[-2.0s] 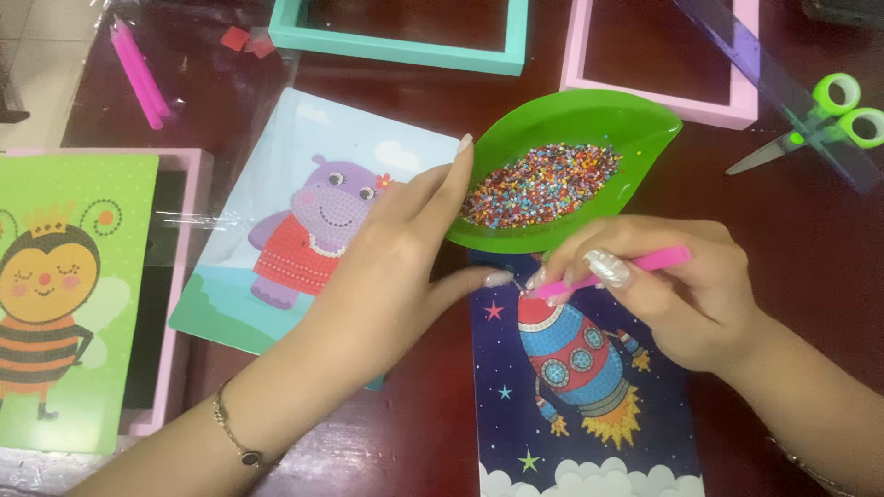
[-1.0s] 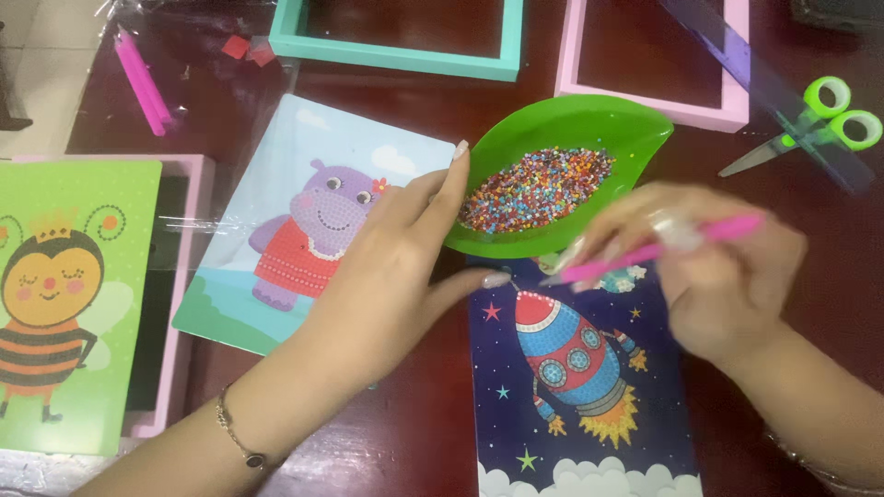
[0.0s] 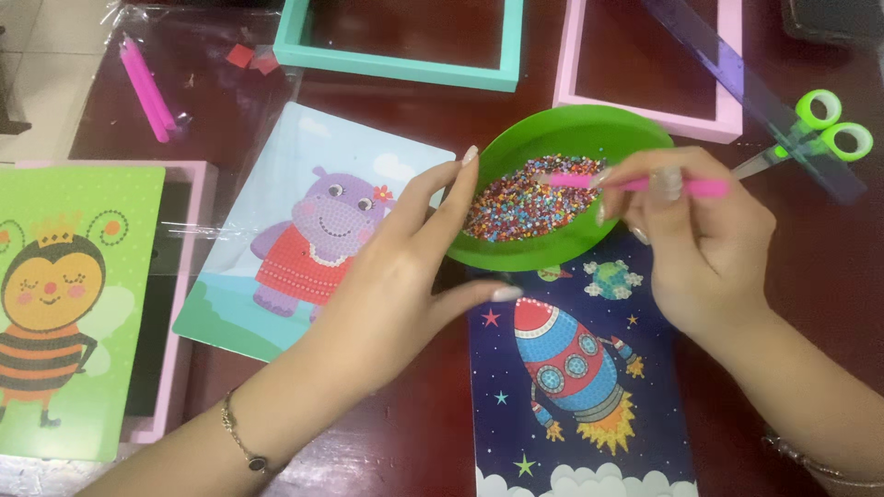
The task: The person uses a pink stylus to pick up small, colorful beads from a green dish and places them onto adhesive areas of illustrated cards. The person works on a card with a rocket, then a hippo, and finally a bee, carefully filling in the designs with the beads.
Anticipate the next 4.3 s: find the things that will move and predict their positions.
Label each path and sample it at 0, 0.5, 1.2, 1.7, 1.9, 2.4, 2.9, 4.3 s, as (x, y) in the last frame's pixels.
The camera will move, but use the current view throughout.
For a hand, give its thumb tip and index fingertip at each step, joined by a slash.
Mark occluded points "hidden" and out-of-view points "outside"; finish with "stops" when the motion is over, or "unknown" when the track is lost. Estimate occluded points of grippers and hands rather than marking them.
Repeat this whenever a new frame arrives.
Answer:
pink stylus pen: (633, 184) (652, 196) (644, 199) (638, 201) (639, 202) (661, 231) (606, 276) (624, 223)
left hand: (503, 288)/(475, 156) (499, 271)/(475, 150) (501, 272)/(477, 148) (502, 273)/(482, 152) (501, 271)/(481, 150) (497, 270)/(474, 149) (499, 269)/(472, 151) (503, 274)/(486, 160)
right hand: (661, 175)/(609, 179) (687, 173)/(625, 197) (677, 176)/(616, 200) (672, 178)/(613, 202) (666, 183)/(611, 204) (724, 201)/(638, 236) (632, 257)/(579, 279) (649, 217)/(597, 220)

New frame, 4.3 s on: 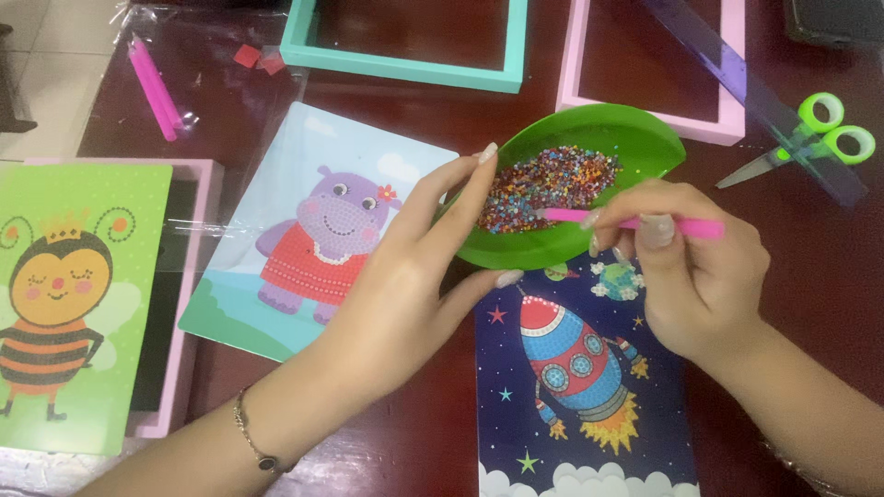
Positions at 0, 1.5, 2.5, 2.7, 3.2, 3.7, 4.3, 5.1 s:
pink stylus pen: (628, 222) (604, 228) (585, 242) (587, 240) (590, 237) (582, 239) (614, 190) (623, 276)
right hand: (654, 216)/(601, 219) (629, 228)/(575, 231) (609, 250)/(562, 245) (612, 249)/(563, 244) (617, 244)/(566, 238) (609, 247)/(559, 242) (672, 159)/(604, 186) (629, 253)/(602, 292)

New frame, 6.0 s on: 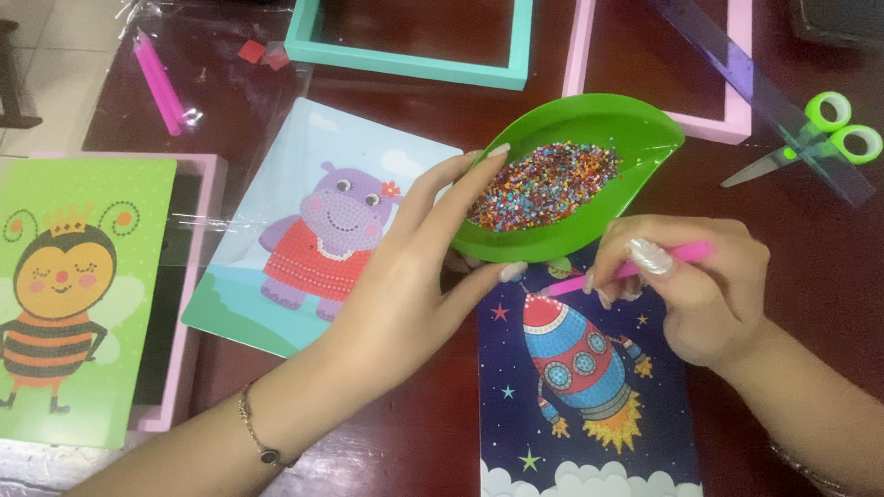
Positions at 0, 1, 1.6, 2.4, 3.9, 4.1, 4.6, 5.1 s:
pink stylus pen: (620, 272) (608, 268) (651, 186) (717, 161) (704, 184) (723, 179) (645, 259) (615, 273)
right hand: (635, 243)/(604, 288) (618, 243)/(587, 289) (661, 189)/(620, 175) (720, 164)/(700, 171) (705, 186)/(674, 197) (720, 179)/(696, 190) (659, 257)/(626, 277) (614, 266)/(595, 296)

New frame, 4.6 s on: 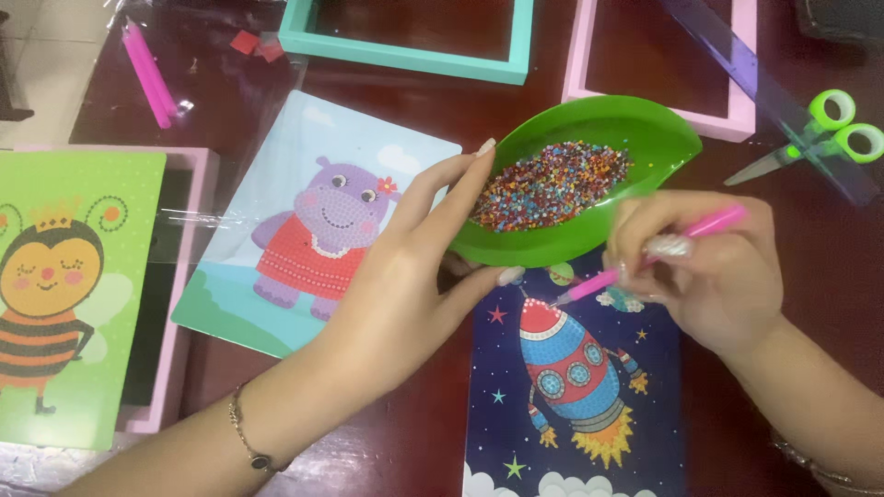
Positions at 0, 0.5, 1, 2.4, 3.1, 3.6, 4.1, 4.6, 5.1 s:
pink stylus pen: (648, 258) (617, 272) (615, 273) (594, 227) (669, 215) (613, 225) (698, 207) (720, 183) (726, 165)
right hand: (663, 256)/(628, 276) (616, 265)/(596, 296) (611, 270)/(594, 301) (608, 232)/(562, 234) (666, 216)/(635, 225) (613, 220)/(577, 237) (704, 218)/(660, 215) (724, 184)/(683, 191) (726, 171)/(693, 171)

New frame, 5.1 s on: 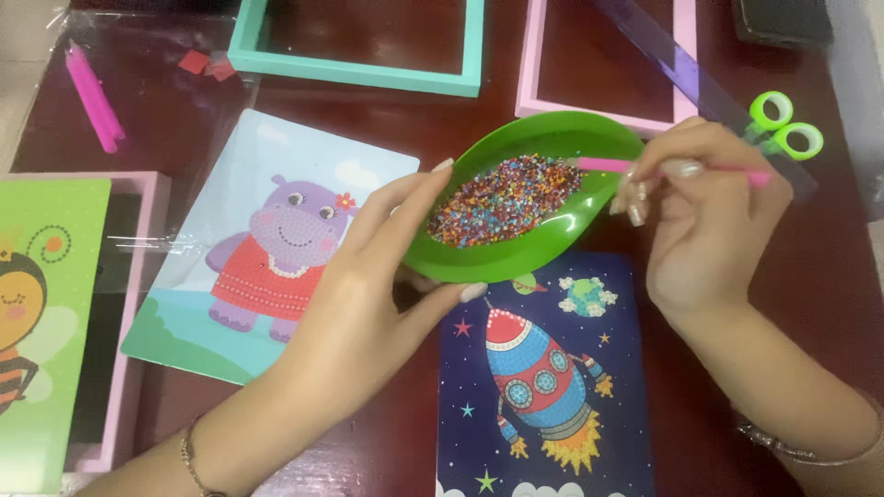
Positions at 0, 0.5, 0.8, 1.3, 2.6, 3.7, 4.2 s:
pink stylus pen: (667, 170) (653, 187) (644, 184) (630, 193) (658, 192) (629, 154) (646, 188)
left hand: (468, 288)/(452, 168) (469, 292)/(457, 175) (471, 291)/(459, 176) (469, 292)/(456, 177) (470, 296)/(432, 175) (467, 293)/(437, 173) (464, 296)/(443, 172)
right hand: (667, 176)/(638, 176) (661, 194)/(620, 196) (650, 187)/(609, 190) (635, 193)/(599, 198) (668, 193)/(626, 202) (626, 145)/(637, 142) (683, 149)/(622, 189)

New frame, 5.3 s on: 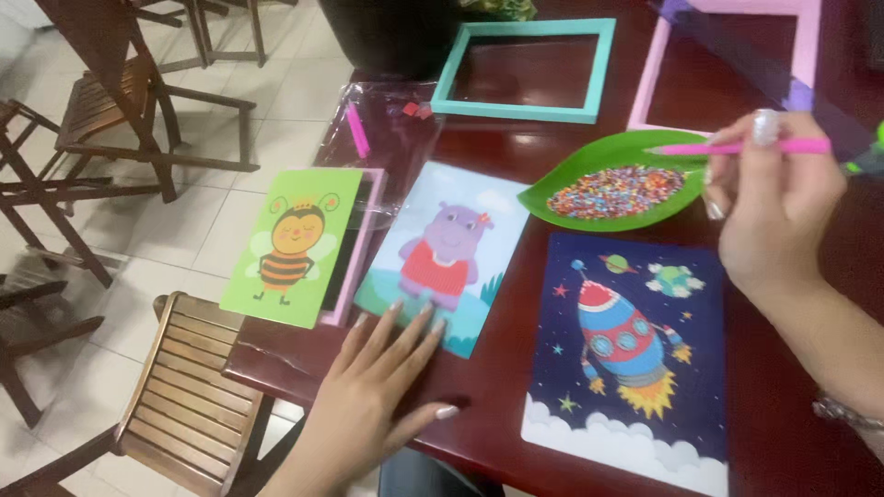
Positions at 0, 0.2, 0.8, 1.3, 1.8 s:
pink stylus pen: (739, 148) (744, 144) (752, 152) (707, 163) (720, 135)
dark blue rocket card: (628, 352) (628, 352) (676, 334) (649, 346) (649, 346)
light blue hippo card: (443, 255) (436, 296) (425, 291) (425, 291) (461, 291)
left hand: (452, 408)/(440, 328) (455, 450)/(440, 377) outside/(635, 453) (441, 442)/(453, 406) (484, 471)/(491, 421)
right hand: (764, 121)/(730, 140) (769, 115)/(728, 138) (766, 129)/(723, 151) (726, 143)/(697, 159) (715, 126)/(724, 129)

